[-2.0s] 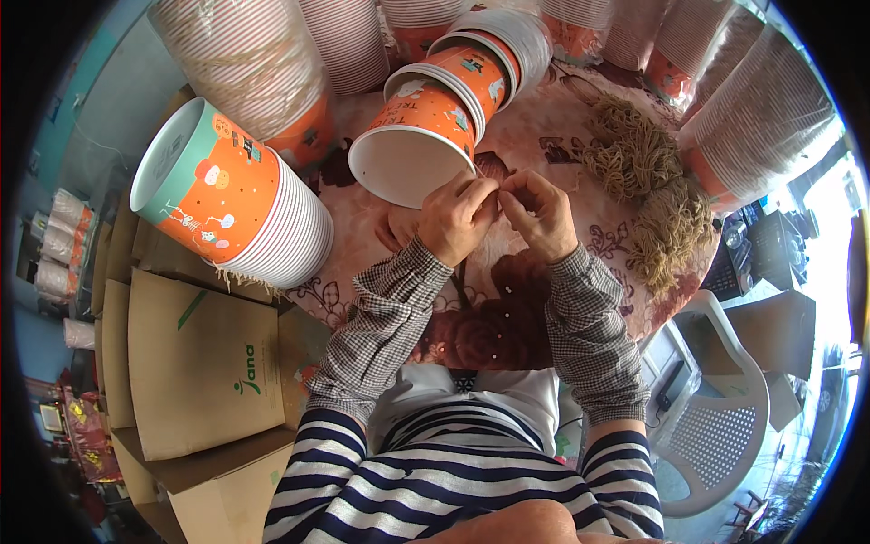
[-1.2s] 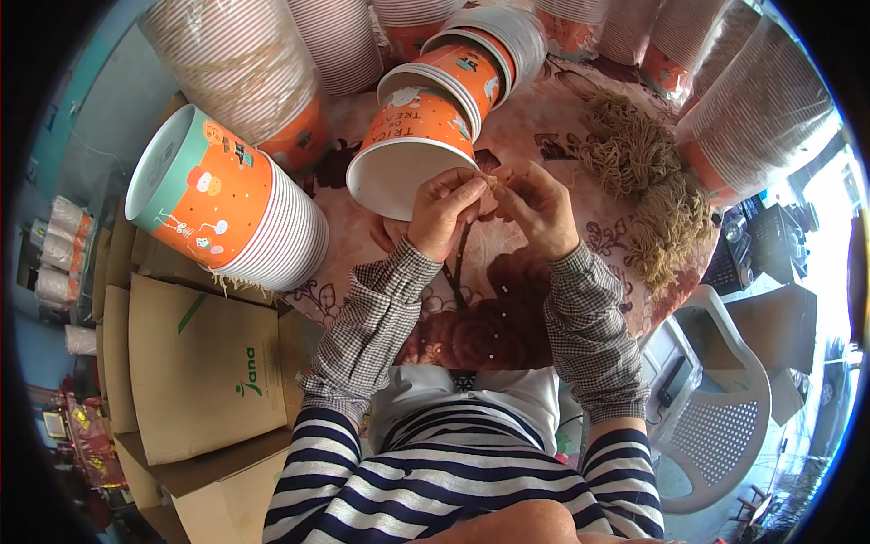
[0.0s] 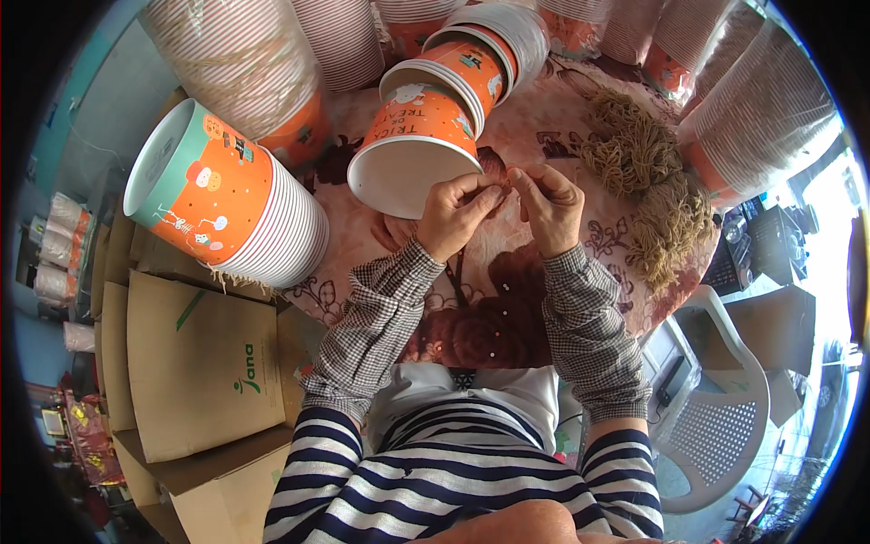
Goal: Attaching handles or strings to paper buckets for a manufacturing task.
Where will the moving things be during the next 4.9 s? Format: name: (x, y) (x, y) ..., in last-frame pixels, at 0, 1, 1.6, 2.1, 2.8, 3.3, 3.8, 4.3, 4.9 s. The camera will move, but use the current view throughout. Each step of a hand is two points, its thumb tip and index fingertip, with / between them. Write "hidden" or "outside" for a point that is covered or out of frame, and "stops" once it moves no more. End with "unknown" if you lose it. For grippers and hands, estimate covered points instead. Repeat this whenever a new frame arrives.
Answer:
orange paper bucket: (415, 155) (413, 161) (423, 177) (447, 199) (438, 207) (430, 209) (449, 193) (494, 179) (539, 226)
piece of twine: (506, 188) (513, 188) (499, 248) (517, 290) (507, 320) (567, 309) (587, 364) (568, 328) (572, 313)
left hand: (498, 189)/(506, 186) (499, 203)/(497, 198) (480, 252)/(500, 248) (498, 278)/(509, 277) (481, 249)/(501, 251) (466, 376)/(472, 376) (399, 168)/(391, 149) (443, 230)/(434, 179) (497, 359)/(511, 373)
right hand: (515, 173)/(512, 172) (529, 164)/(528, 169) (503, 273)/(505, 262) (515, 322)/(516, 321) (535, 390)/(527, 379) (647, 355)/(640, 315) (706, 404)/(703, 382) (592, 353)/(589, 340) (559, 343)/(554, 332)

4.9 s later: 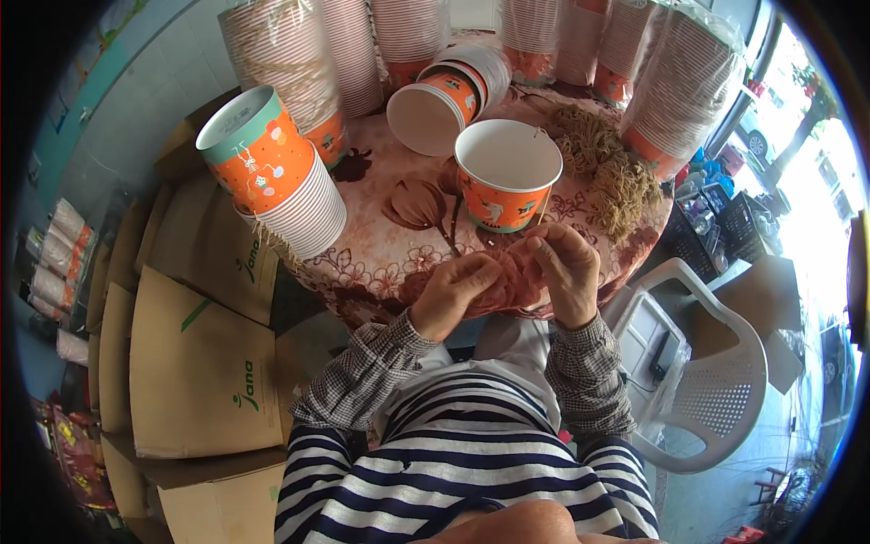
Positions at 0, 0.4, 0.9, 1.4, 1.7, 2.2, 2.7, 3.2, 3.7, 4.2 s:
orange paper bucket: (507, 174) (507, 174) (507, 174) (507, 174) (507, 174) (460, 176) (445, 209) stops
piece of twine: (541, 218) (514, 246) (515, 247) (519, 244) (536, 234) (513, 227) (484, 249) (486, 250) (478, 252) (480, 187)
left hand: (493, 261)/(505, 281) (462, 288)/(455, 284) (467, 274)/(452, 293) (466, 277)/(463, 268) (471, 223)/(487, 186) (474, 224)/(488, 206) (464, 253)/(479, 228) (464, 256)/(479, 231) (467, 256)/(472, 243) (470, 256)/(465, 249)
right hand: (536, 241)/(531, 235) (480, 293)/(472, 275) (480, 294)/(480, 283) (483, 289)/(485, 275) (506, 275)/(507, 268) (527, 241)/(525, 239) (492, 253)/(489, 252) (493, 256)/(490, 253) (490, 255)/(493, 251) (465, 223)/(464, 215)

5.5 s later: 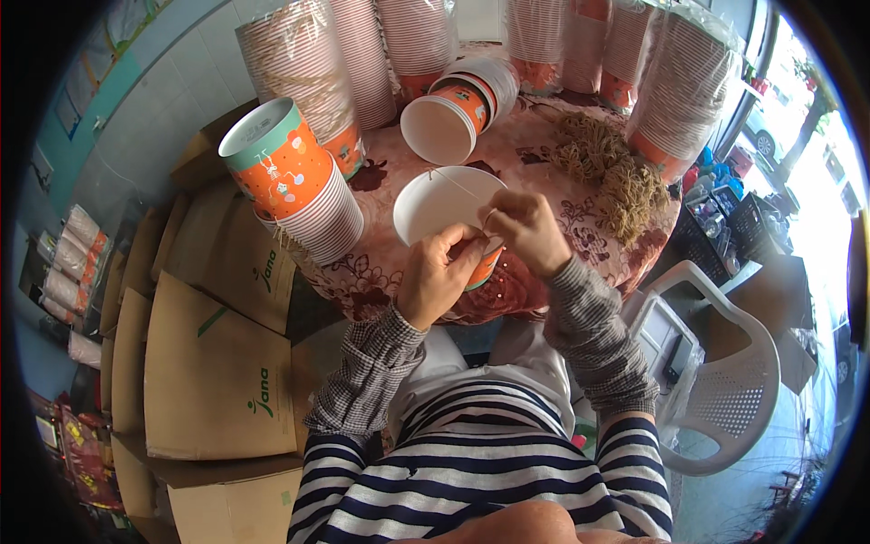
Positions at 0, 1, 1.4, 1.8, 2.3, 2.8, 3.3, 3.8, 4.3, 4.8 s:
piece of twine: (465, 193) (457, 215) (460, 211) (455, 208) (454, 209) (456, 211) (461, 207) (456, 209) (461, 210) (463, 213)
left hand: (484, 242)/(481, 240) (477, 254)/(475, 245) (473, 258)/(471, 248) (466, 261)/(459, 243) (444, 253)/(440, 241) (437, 253)/(430, 244) (439, 254)/(438, 243) (441, 249)/(451, 250) (451, 265)/(450, 259) (449, 278)/(445, 276)
right hand: (488, 213)/(486, 217) (496, 227)/(506, 229) (477, 273)/(491, 265) (475, 234)/(470, 233) (461, 252)/(454, 250) (459, 261)/(460, 255) (464, 257)/(460, 247) (465, 262)/(456, 243) (470, 250)/(472, 240) (471, 239)/(476, 229)

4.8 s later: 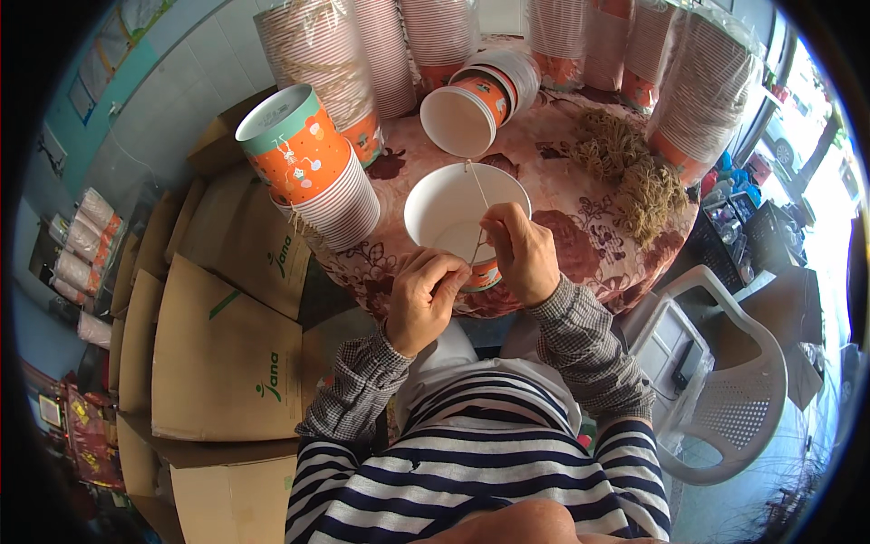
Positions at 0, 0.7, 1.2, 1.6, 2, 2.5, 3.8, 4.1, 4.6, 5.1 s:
orange paper bucket: (466, 220) (468, 221) (467, 223) (429, 188) (268, 97) (285, 131) (294, 140) stops
piece of twine: (483, 204) (517, 225) (530, 232) hidden hidden hidden hidden hidden hidden hidden
left hand: (465, 269)/(461, 266) (477, 261)/(473, 258) (462, 274)/(466, 262) (374, 216)/(364, 214) (258, 159)/(263, 157) (282, 196)/(290, 191) (279, 141)/(271, 125) (419, 207)/(420, 198) (469, 223)/(469, 212) (441, 150)/(431, 144)
right hand: (489, 231)/(494, 220) (529, 184)/(534, 172) (554, 203)/(556, 198) (509, 254)/(508, 221) (498, 257)/(493, 239) (522, 231)/(520, 223) (522, 235)/(519, 229) (506, 199)/(507, 192) (505, 135)/(515, 139) (509, 146)/(517, 136)

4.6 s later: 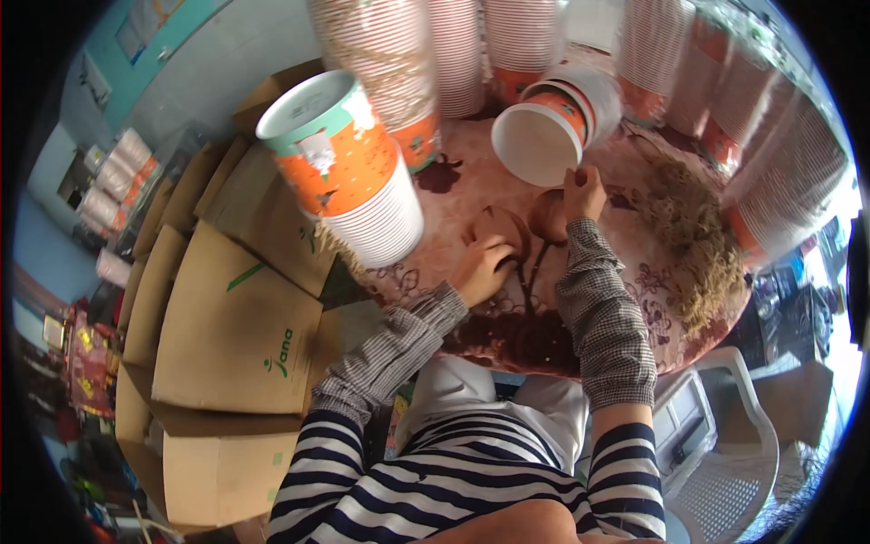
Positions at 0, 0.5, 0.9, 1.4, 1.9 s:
orange paper bucket: (540, 140) (539, 150) (531, 145) (488, 122) (527, 135)
left hand: (513, 263)/(515, 251) (497, 169)/(486, 159) (492, 172)/(489, 164) (460, 154)/(458, 143) (498, 172)/(501, 159)
right hand: (571, 168)/(580, 174) (573, 182)/(583, 172) (565, 179)/(571, 163) (651, 209)/(652, 206) (628, 210)/(633, 198)

